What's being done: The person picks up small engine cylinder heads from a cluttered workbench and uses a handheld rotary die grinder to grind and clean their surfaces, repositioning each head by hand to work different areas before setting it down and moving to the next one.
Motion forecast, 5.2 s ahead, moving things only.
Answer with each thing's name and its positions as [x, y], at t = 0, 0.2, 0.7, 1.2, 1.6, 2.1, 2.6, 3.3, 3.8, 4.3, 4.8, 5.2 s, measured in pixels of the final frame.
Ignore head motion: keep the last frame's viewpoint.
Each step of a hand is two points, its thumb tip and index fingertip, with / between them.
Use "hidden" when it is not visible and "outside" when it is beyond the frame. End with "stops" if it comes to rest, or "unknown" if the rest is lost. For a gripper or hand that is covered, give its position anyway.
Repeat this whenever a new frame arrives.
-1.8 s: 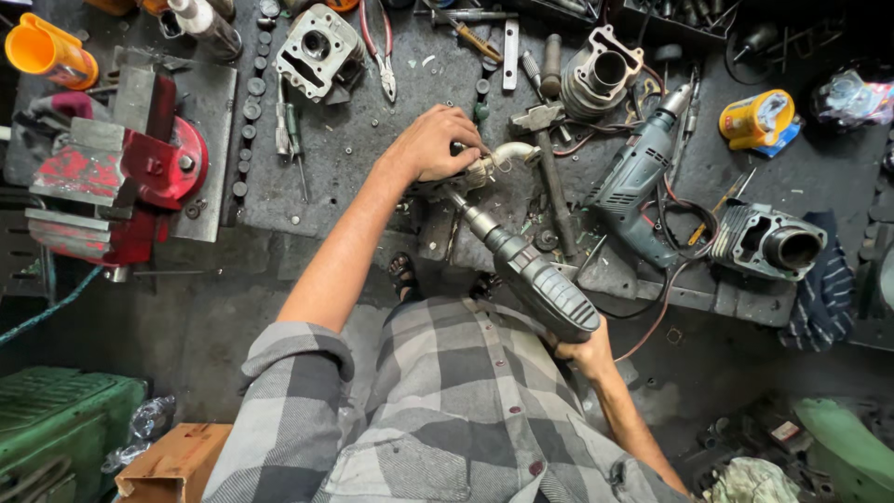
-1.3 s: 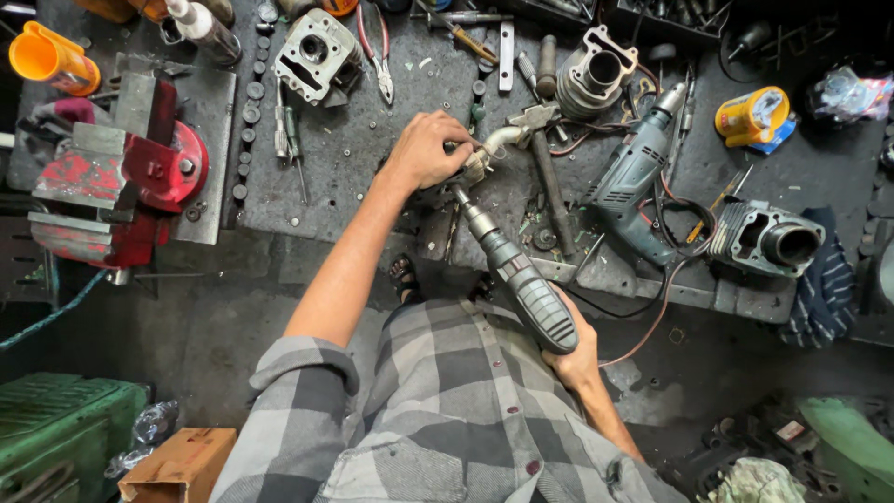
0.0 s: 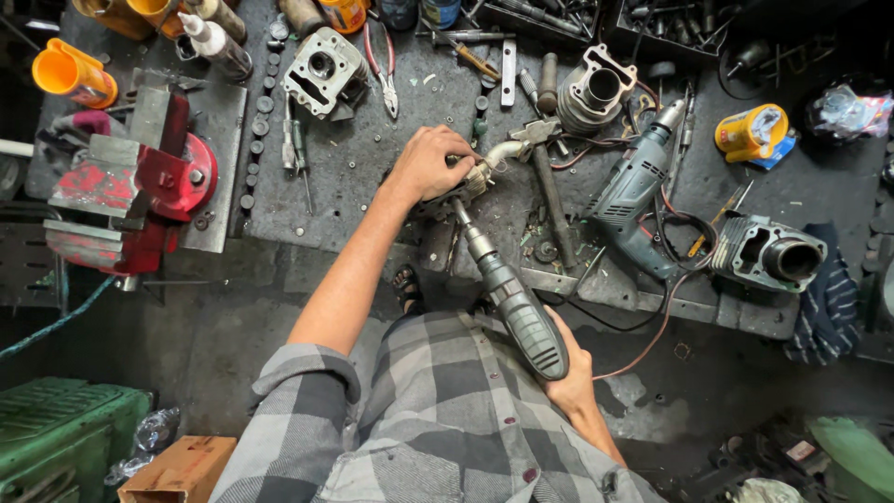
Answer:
gray corded drill with grinding bit: [518, 310] [513, 314] [515, 309] [514, 310] [516, 309] [561, 268] [481, 314] [621, 321] [595, 260] [574, 203] [454, 207] [500, 302]
finned cylinder head with intake pipe: [455, 184] [455, 185] [458, 186] [457, 185] [460, 186] [458, 186] [452, 190] [431, 170] [431, 188] [427, 188] stops
left hand: [469, 164]/[473, 159] [469, 165]/[472, 159] [469, 165]/[472, 160] [468, 164]/[471, 160] [470, 165]/[471, 159] [471, 166]/[474, 162] [465, 165]/[469, 163] [417, 120]/[421, 103] [402, 167]/[398, 164] [394, 178]/[398, 175] [396, 193]/[393, 192] [394, 168]/[400, 163]
right hand: [532, 359]/[546, 306] [530, 363]/[545, 308] [540, 369]/[545, 306] [538, 372]/[542, 308] [538, 371]/[541, 307] [589, 338]/[574, 321] [520, 372]/[521, 303] [628, 399]/[625, 369] [639, 334]/[616, 306] [642, 253]/[591, 175] [526, 185]/[498, 173] [565, 369]/[540, 279]

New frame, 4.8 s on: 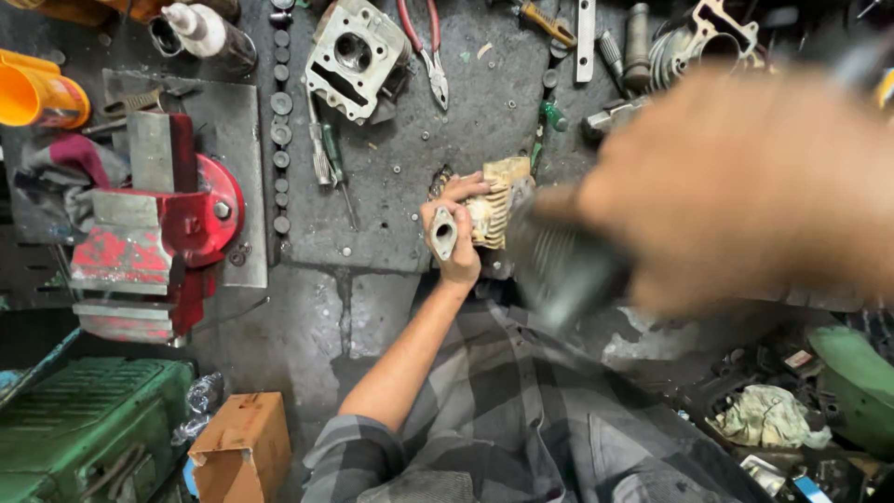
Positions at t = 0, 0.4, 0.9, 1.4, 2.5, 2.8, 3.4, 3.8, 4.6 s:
gray corded drill with grinding bit: [566, 258] [592, 329] [687, 319] [699, 275] [677, 359] [658, 332] [633, 312] [707, 253] [590, 282]
finned cylinder head with intake pipe: [492, 205] [488, 199] [554, 193] [549, 202] [528, 190] [498, 153] [504, 150] [502, 153] [493, 135]
left hand: [462, 208]/[457, 205] [455, 175]/[460, 166] [507, 136]/[487, 110] [486, 126]/[490, 109] [525, 152]/[464, 107] [514, 85]/[488, 69] [509, 86]/[487, 72] [507, 89]/[487, 74] [508, 70]/[485, 58]
right hand: [678, 253]/[615, 210] [665, 395]/[640, 306] [698, 401]/[701, 360] [849, 317]/[730, 233] [676, 430]/[709, 369] [659, 409]/[683, 344] [645, 375]/[669, 305] [784, 325]/[742, 229] [584, 350]/[598, 307]

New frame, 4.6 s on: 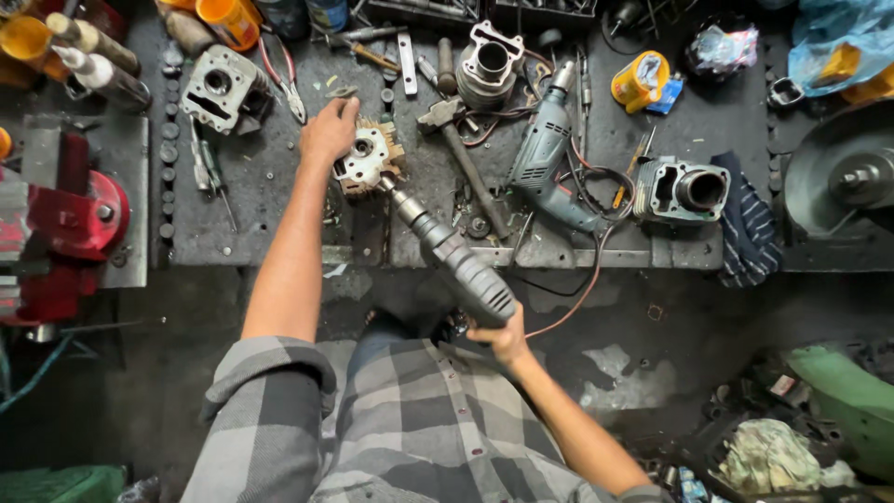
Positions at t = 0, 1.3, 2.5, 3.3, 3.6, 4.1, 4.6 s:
gray corded drill with grinding bit: [461, 265] [505, 232] [411, 299] [423, 293] [423, 285] [455, 196] [496, 224]
right hand: [469, 334]/[473, 289] [535, 291]/[519, 272] [430, 357]/[442, 293] [430, 339]/[452, 289] [439, 338]/[452, 281] [516, 240]/[468, 167] [529, 283]/[522, 245]

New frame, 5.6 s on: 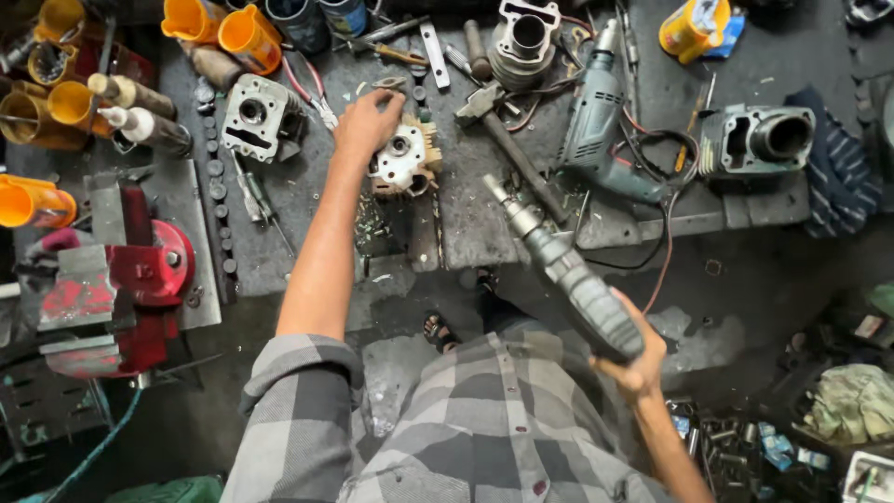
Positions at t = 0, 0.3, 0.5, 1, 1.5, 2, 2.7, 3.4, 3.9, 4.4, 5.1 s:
gray corded drill with grinding bit: [580, 291] [518, 289] [508, 290] [503, 289] [497, 291] [539, 246] [534, 259] [526, 270] [532, 255] [503, 194] [529, 234]
right hand: [592, 356]/[612, 290] [550, 354]/[562, 292] [537, 343]/[545, 284] [545, 344]/[544, 281] [559, 357]/[529, 269] [599, 307]/[562, 226] [567, 334]/[549, 291] [543, 337]/[537, 308] [556, 325]/[544, 296] [576, 229]/[527, 161] [567, 306]/[549, 274]

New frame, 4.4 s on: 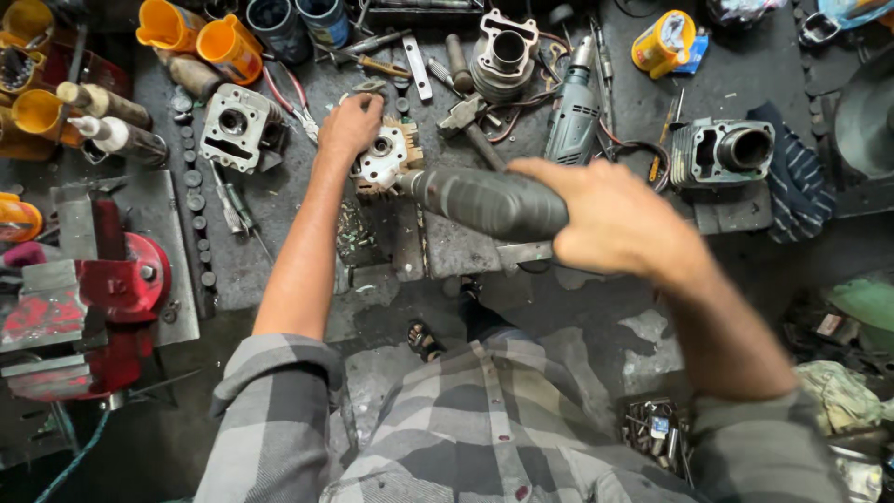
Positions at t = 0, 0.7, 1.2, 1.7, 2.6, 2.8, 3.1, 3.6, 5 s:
gray corded drill with grinding bit: [489, 204] [513, 242] [499, 258] [468, 278] [469, 276] [465, 277] [503, 200] [534, 220] [497, 240]
left hand: [379, 98]/[371, 99] [382, 98]/[376, 99] [384, 90]/[375, 89] [380, 84]/[372, 87] [377, 86]/[369, 91] [377, 85]/[370, 91] [376, 87]/[367, 93] [372, 83]/[363, 88] [373, 75]/[365, 83]
right hand: [561, 237]/[512, 171] [552, 312]/[533, 281] [518, 326]/[505, 303] [490, 326]/[497, 271] [499, 332]/[499, 266] [507, 333]/[496, 255] [570, 249]/[543, 195] [569, 280]/[542, 260] [519, 311]/[504, 276]

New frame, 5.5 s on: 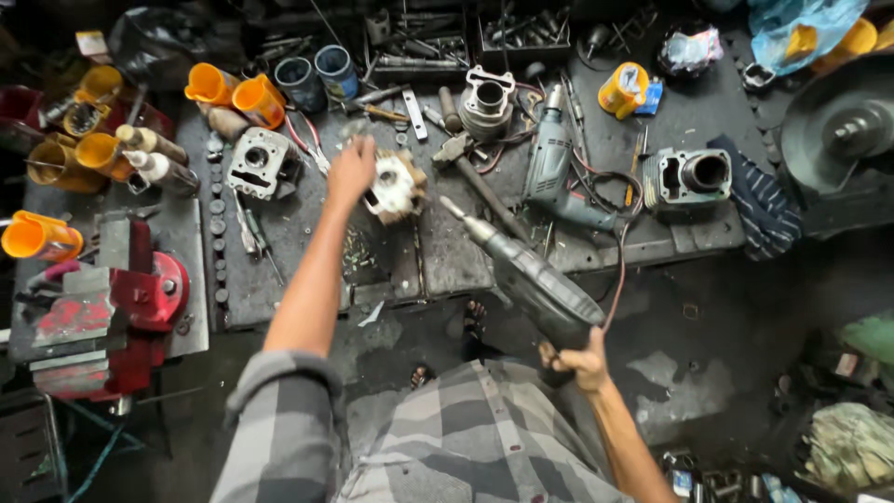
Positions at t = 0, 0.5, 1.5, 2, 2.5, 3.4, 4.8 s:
gray corded drill with grinding bit: [542, 289] [444, 247] [530, 311] [515, 354] [541, 338] [513, 250] [488, 326]
finned cylinder head with intake pipe: [393, 186] [407, 245] [399, 251] [394, 231] stops
left hand: [375, 133]/[367, 136] [404, 238]/[386, 223] [400, 195]/[389, 187] [379, 181]/[375, 187] [380, 183]/[373, 185] [385, 179]/[376, 182] [399, 176]/[391, 177]
right hand: [558, 360]/[543, 330] [486, 298]/[467, 244] [560, 379]/[561, 313] [560, 413]/[551, 349] [577, 404]/[575, 336] [581, 286]/[517, 225] [506, 364]/[511, 311]

